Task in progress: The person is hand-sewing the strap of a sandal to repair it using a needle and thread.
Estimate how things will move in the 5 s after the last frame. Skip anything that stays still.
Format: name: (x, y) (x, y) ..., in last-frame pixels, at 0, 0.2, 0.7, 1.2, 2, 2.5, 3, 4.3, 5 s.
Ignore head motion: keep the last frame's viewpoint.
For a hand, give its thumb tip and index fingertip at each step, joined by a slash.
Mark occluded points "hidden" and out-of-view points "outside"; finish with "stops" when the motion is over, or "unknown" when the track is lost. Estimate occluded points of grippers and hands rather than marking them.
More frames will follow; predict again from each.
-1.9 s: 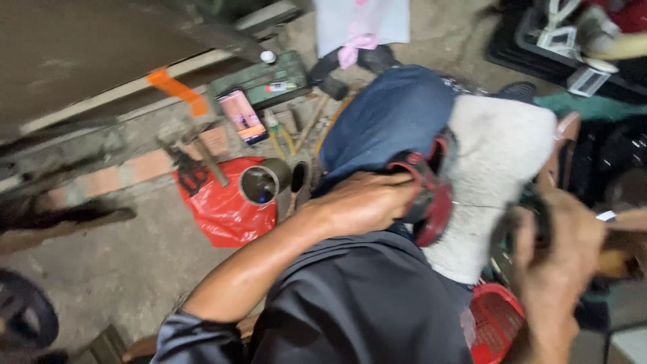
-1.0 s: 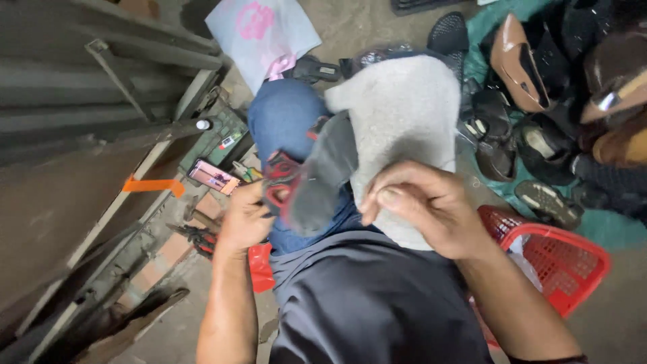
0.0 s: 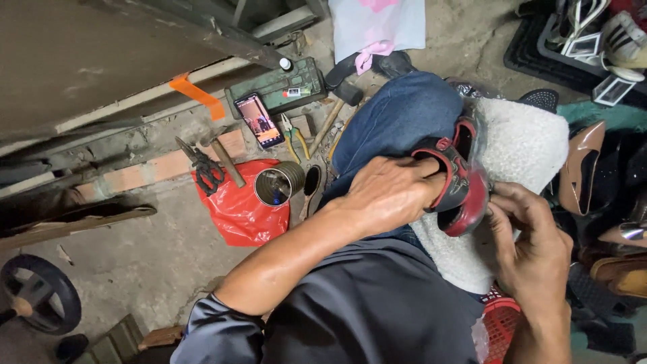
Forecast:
black and red sandal: (460, 179) (460, 178) (453, 181) (456, 181) (447, 177) (442, 173) (486, 174) (470, 162) (469, 159)
sewing awl with wooden handle: hidden hidden hidden hidden (356, 185) (363, 170) (363, 196) (480, 209) (486, 211)
left hand: (420, 192)/(429, 182) (425, 190)/(431, 183) (408, 200)/(422, 178) (420, 199)/(423, 188) (375, 193)/(342, 192) (374, 179)/(378, 189) (391, 191)/(394, 201) (460, 195)/(456, 194) (467, 215)/(471, 205)
right hand: (487, 212)/(501, 186) (487, 217)/(500, 185) (507, 221)/(503, 202) (494, 232)/(492, 208) (480, 236)/(473, 216) (524, 297)/(507, 293) (506, 224)/(511, 225) (489, 229)/(491, 217) (493, 229)/(495, 218)

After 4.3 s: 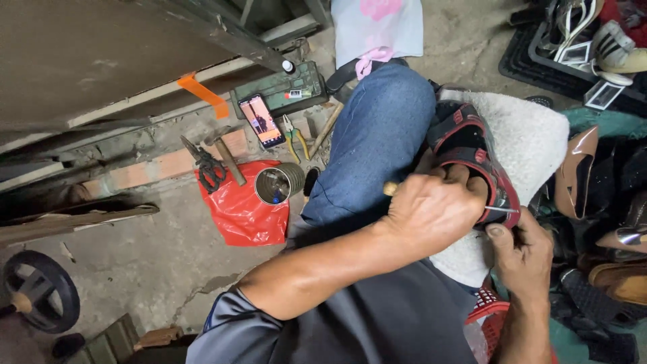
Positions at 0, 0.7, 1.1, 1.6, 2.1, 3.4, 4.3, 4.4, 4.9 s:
black and red sandal: (472, 162) (471, 158) (475, 169) (471, 165) (460, 168) (457, 165) (501, 178) (500, 176) (470, 177)
sewing awl with wooden handle: (483, 206) (488, 208) (276, 224) (420, 210) (426, 238) (415, 225) (398, 178) (399, 180) (459, 218)
left hand: (463, 193)/(459, 191) (470, 213)/(474, 203) (290, 223)/(294, 222) (425, 212)/(432, 160) (423, 234)/(445, 223) (417, 225)/(430, 207) (377, 194)/(394, 172) (380, 196)/(391, 178) (414, 242)/(447, 217)
right hand: (490, 228)/(492, 217) (495, 228)/(497, 218) (487, 235)/(497, 223) (479, 232)/(496, 232) (564, 250)/(562, 254) (444, 230)/(472, 211) (551, 237)/(538, 221) (545, 233)/(529, 217) (508, 240)/(512, 228)

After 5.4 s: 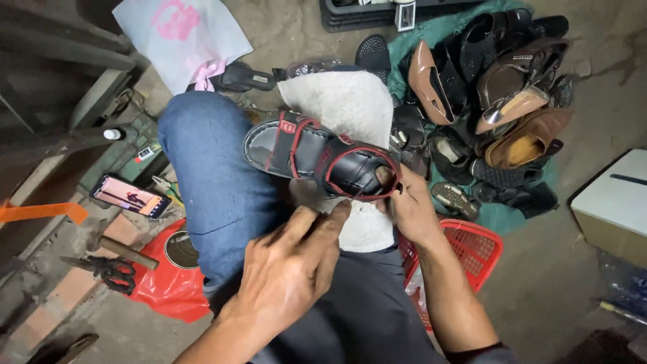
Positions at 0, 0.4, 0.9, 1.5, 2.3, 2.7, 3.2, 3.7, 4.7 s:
black and red sandal: (321, 157) (317, 157) (318, 155) (315, 168) (300, 177) (269, 179) (300, 173) (291, 182) (314, 174)
sewing awl with wooden handle: (349, 202) (353, 182) (353, 179) hidden hidden hidden hidden hidden hidden
left hand: (329, 237)/(343, 205) (334, 219)/(344, 185) (335, 215)/(342, 185) (300, 227)/(313, 202) (275, 208)/(279, 196) (241, 217)/(244, 216) (281, 211)/(288, 183) (272, 217)/(277, 214) (298, 208)/(299, 198)
right hand: (384, 173)/(373, 183) (375, 177)/(365, 184) (373, 179)/(363, 176) (355, 203)/(367, 187) (319, 218)/(338, 189) (388, 165)/(395, 156) (385, 208)/(375, 203) (348, 214)/(340, 198) (357, 192)/(354, 171)

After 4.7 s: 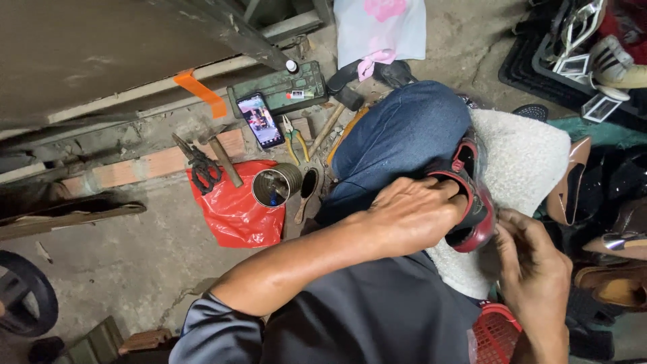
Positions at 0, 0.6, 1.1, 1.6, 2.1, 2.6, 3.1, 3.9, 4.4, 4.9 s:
black and red sandal: (468, 196) (467, 194) (450, 197) (440, 188) (454, 201) (456, 197) (481, 191) (472, 176) (473, 177) (473, 181)
sewing awl with wooden handle: hidden hidden hidden (385, 195) (420, 220) (428, 213) (459, 216) (499, 218) (508, 228) (482, 233)
left hand: (439, 215)/(443, 207) (443, 209)/(441, 204) (410, 219)/(430, 200) (395, 208)/(366, 195) (410, 212)/(422, 197) (430, 221)/(440, 216) (442, 225)/(443, 222) (474, 215)/(484, 198) (480, 220)/(481, 211) (474, 233)/(474, 226)
right hand: (496, 234)/(505, 215) (492, 242)/(507, 212) (507, 256)/(506, 236) (482, 244)/(482, 227) (508, 294)/(495, 285) (447, 262)/(496, 226) (509, 241)/(501, 245) (502, 237)/(496, 234) (500, 240)/(499, 234) (496, 244)/(498, 242)

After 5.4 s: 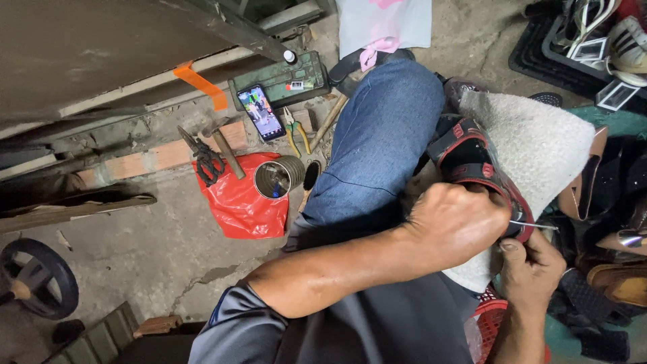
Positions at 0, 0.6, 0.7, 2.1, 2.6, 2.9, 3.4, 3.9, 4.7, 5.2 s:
black and red sandal: (480, 174) (480, 174) (481, 174) (471, 179) (485, 179) (468, 166) (475, 161) (471, 162) (474, 167) (479, 176)
sewing awl with wooden handle: (520, 223) (519, 218) (519, 218) (474, 207) (458, 219) (512, 231) (545, 243) (525, 226) (539, 225) (356, 246)
left hand: (482, 214)/(475, 216) (479, 216)/(477, 213) (480, 216)/(478, 215) (457, 211)/(468, 202) (466, 211)/(483, 215) (480, 220)/(480, 224) (505, 221)/(495, 224) (493, 212)/(484, 215) (501, 220)/(489, 226) (376, 264)/(369, 267)
right hand: (504, 241)/(509, 228) (510, 241)/(512, 229) (510, 241)/(512, 230) (509, 238)/(504, 249) (536, 234)/(509, 246) (518, 225)/(508, 234) (525, 232)/(513, 229) (524, 230)/(512, 244) (525, 229)/(514, 245) (522, 236)/(513, 225)

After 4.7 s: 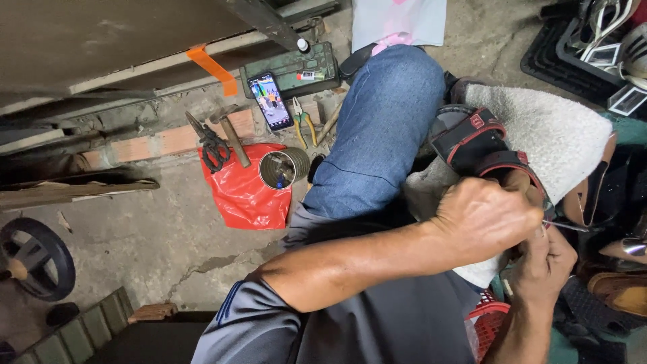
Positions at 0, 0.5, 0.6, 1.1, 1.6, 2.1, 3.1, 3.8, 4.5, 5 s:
black and red sandal: (488, 164) (492, 175) (494, 174) (475, 188) (479, 192) (476, 192) (478, 190) (477, 189) (485, 189) (483, 184)
sewing awl with wooden handle: (554, 223) (369, 233) (321, 218) (387, 219) (454, 220) (455, 225) (462, 215) (449, 208) (480, 239) (477, 234)
left hand: (515, 217)/(502, 223) (389, 251)/(382, 254) (340, 233)/(339, 234) (388, 200)/(401, 180) (431, 217)/(440, 209) (425, 218)/(444, 212) (435, 221)/(457, 197) (437, 211)/(449, 205) (469, 233)/(471, 229) (463, 225)/(471, 224)
right hand: (536, 229)/(524, 245) (534, 235)/(524, 225) (531, 239)/(524, 226) (480, 246)/(493, 251) (601, 259)/(602, 274) (519, 238)/(550, 217) (511, 272)/(537, 224) (469, 250)/(499, 245) (486, 252)/(506, 282) (612, 271)/(632, 276)

